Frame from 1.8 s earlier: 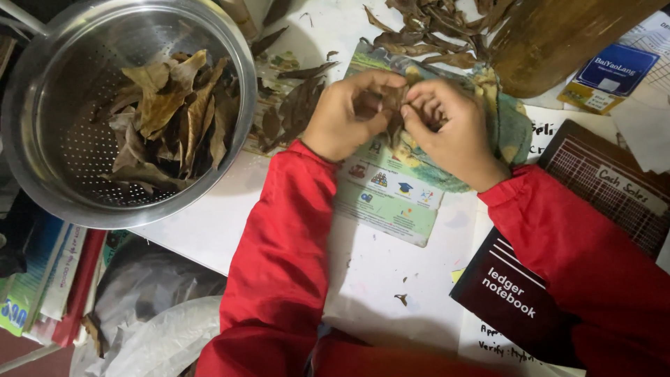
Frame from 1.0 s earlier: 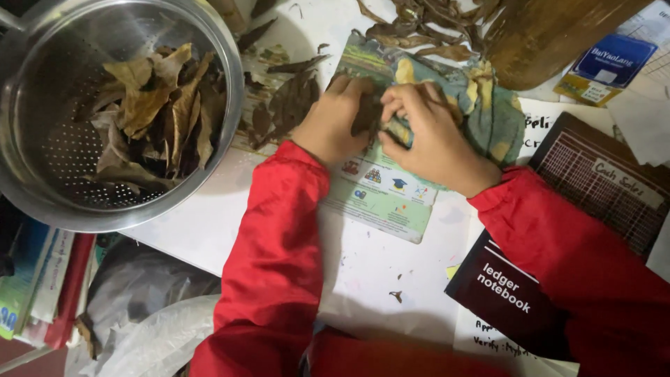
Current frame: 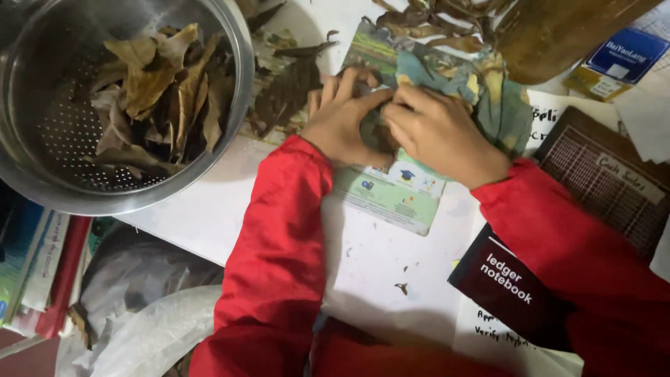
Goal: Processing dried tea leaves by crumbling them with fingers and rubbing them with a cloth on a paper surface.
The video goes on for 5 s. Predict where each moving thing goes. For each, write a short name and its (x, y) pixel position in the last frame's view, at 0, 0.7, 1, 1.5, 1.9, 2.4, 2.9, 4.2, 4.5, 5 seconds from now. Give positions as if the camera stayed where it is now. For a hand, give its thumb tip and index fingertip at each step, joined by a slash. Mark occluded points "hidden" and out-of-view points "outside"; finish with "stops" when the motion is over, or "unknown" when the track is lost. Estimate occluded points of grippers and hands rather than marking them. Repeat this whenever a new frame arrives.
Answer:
green and yellow cloth: (476, 103) (488, 105) (478, 100) (466, 106) (470, 110) (471, 111) (489, 108) (498, 123) (480, 112) (472, 114)
narrow brown dried leaf: (383, 134) (390, 134) (386, 141) (387, 132) (388, 131) (387, 131) (388, 139) (374, 129) (363, 156) (380, 142)
left hand: (388, 171)/(393, 98) (389, 174)/(388, 115) (387, 174)/(397, 106) (386, 175)/(399, 106) (383, 183)/(399, 107) (382, 187)/(399, 109) (386, 182)/(384, 101) (369, 143)/(363, 141) (374, 166)/(355, 140) (378, 196)/(372, 185)
right hand: (392, 120)/(391, 121) (408, 97)/(404, 97) (394, 124)/(387, 124) (398, 155)/(400, 155) (396, 165)/(409, 173) (398, 162)/(411, 171) (402, 115)/(413, 120) (408, 113)/(402, 104) (385, 137)/(384, 144) (386, 167)/(388, 166)

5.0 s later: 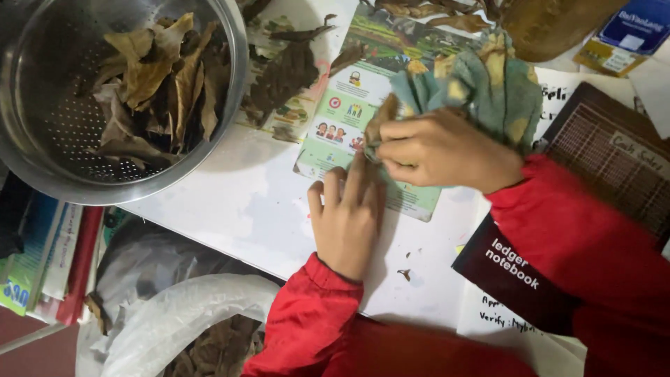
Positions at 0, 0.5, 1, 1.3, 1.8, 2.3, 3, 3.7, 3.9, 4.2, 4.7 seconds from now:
green and yellow cloth: (473, 94) (469, 91) (463, 86) (470, 84) (477, 79) (472, 77) (481, 80) (493, 80) (492, 85) (490, 83) (486, 75)
narrow brown dried leaf: (379, 126) (366, 122) (364, 113) (366, 129) (367, 124) (370, 114) (373, 134) hidden hidden hidden hidden
bunch of curled dried leaves: (434, 10) (434, 10) (434, 10) (434, 10) (434, 10) (434, 10) (434, 10) (434, 10) outside outside (410, 11)
left hand: (377, 180)/(372, 170) (379, 190)/(370, 173) (374, 188)/(368, 170) (369, 184)/(366, 158) (369, 184)/(369, 161) (373, 181)/(369, 169) (355, 178)/(353, 179) (464, 27)/outside outside outside outside
right hand: (386, 152)/(388, 151) (377, 152)/(386, 154) (375, 149)/(364, 152) (378, 104)/(366, 108) (380, 93)/(374, 98) (381, 131)/(372, 137) (384, 90)/(378, 87) (395, 109)/(400, 110) (394, 111)/(397, 113) (388, 104)/(398, 106) (383, 85)/(386, 75)

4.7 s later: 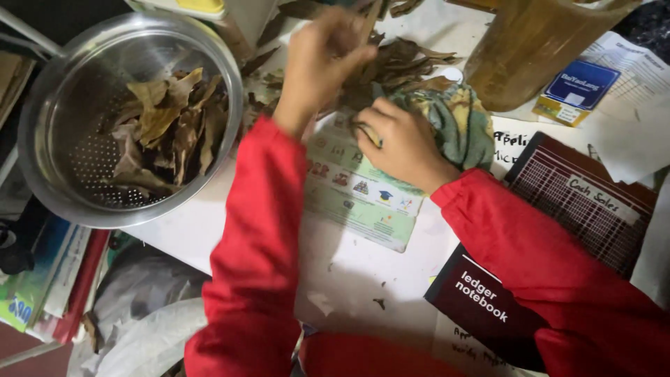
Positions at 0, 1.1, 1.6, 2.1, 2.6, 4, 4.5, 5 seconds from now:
green and yellow cloth: (448, 124) (438, 128) (438, 128) (423, 132) (420, 131) (405, 153) (398, 157) (399, 161)
broad olive-brown dried leaf: (371, 23) (348, 143) (349, 166) (352, 171) (350, 172) (351, 172) (349, 187) (355, 172)
left hand: (376, 55)/(361, 34) (349, 153)/(334, 143) (344, 150)/(344, 136) (356, 200)/(357, 153) (354, 207)/(363, 149) (349, 171)/(352, 162) (344, 159)/(359, 163) (352, 185)/(363, 150)
right hand: (360, 130)/(362, 122) (351, 143)/(356, 132) (355, 161)/(358, 146) (363, 160)/(351, 154) (357, 163)/(347, 161) (358, 214)/(345, 209) (349, 176)/(338, 179) (357, 225)/(347, 224)

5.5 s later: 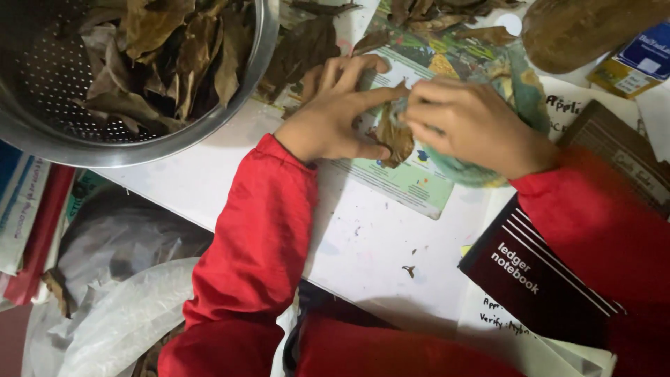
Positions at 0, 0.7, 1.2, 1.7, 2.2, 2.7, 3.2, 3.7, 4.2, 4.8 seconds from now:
green and yellow cloth: (497, 110) (494, 100) (494, 89) (482, 92) (511, 105) (558, 95) (558, 95) (545, 70) (501, 72) (472, 87)
broad olive-brown dried leaf: (395, 133) (394, 129) (395, 128) (393, 135) (389, 149) (412, 68) (412, 104) (403, 118) (387, 102) (381, 117)
left hand: (386, 161)/(407, 95) (386, 168)/(396, 79) (387, 165)/(395, 75) (386, 172)/(393, 77) (374, 182)/(416, 121) (386, 111)/(426, 29) (373, 99)/(393, 84) (395, 129)/(391, 99) (388, 142)/(404, 88) (390, 153)/(403, 91)
right hand: (411, 120)/(410, 120) (407, 92)/(401, 94) (402, 104)/(413, 100) (395, 108)/(401, 105) (451, 61)/(445, 55) (447, 69)/(441, 38) (418, 120)/(409, 102) (432, 109)/(421, 101) (416, 124)/(392, 123) (403, 110)/(400, 115)

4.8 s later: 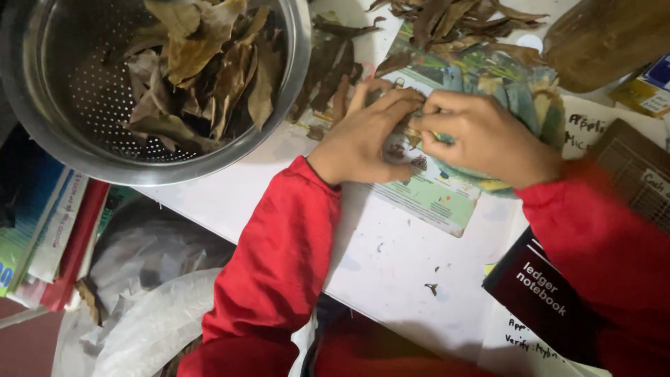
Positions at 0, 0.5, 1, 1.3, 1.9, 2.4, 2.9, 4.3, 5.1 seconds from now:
green and yellow cloth: (502, 115) (504, 115) (500, 106) (498, 102) (514, 118) (522, 122) (542, 103) (577, 111) (562, 109)
broad olive-brown dried leaf: (404, 136) (414, 123) (415, 117) (415, 108) (416, 119) (421, 107) (419, 103) hidden hidden
left hand: (413, 172)/(426, 112) (417, 166)/(427, 100) (413, 170)/(431, 74) (410, 168)/(429, 66) (415, 170)/(429, 59) (416, 172)/(414, 107) (417, 126)/(412, 113) outside (411, 55)/(413, 37)
right hand: (427, 129)/(423, 135) (426, 146)/(426, 145) (429, 125)/(438, 135) (430, 144)/(415, 136) (431, 84)/(442, 95) (446, 74)/(431, 64) (438, 86)/(427, 77) (440, 86)/(434, 69) (446, 84)/(421, 57)

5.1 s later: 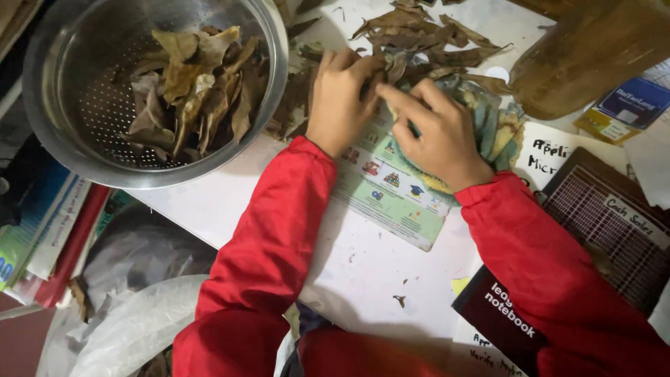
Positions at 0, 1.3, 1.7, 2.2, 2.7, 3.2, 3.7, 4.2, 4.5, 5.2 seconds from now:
green and yellow cloth: (473, 128) (464, 132) (461, 136) (455, 126) (459, 133) (473, 130) (464, 136) (454, 136) (452, 137) (462, 140)
small dark brown dried leaf: (373, 84) (381, 157) (387, 165) (386, 134) (388, 136) (386, 154) (386, 161) (381, 146) (390, 147) (389, 148)
left hand: (380, 82)/(381, 67) (380, 155)/(381, 123) (384, 175)/(384, 136) (383, 170)/(383, 134) (383, 172)/(389, 121) (381, 176)/(385, 135) (380, 181)/(386, 128) (381, 152)/(386, 140) (388, 167)/(390, 129) (376, 156)/(392, 130)
right hand: (410, 108)/(384, 84) (398, 137)/(383, 128) (402, 155)/(384, 149) (412, 169)/(382, 158) (415, 163)/(384, 153) (406, 131)/(388, 118) (409, 150)/(383, 145) (403, 182)/(386, 190) (401, 184)/(378, 194) (407, 181)/(388, 179)

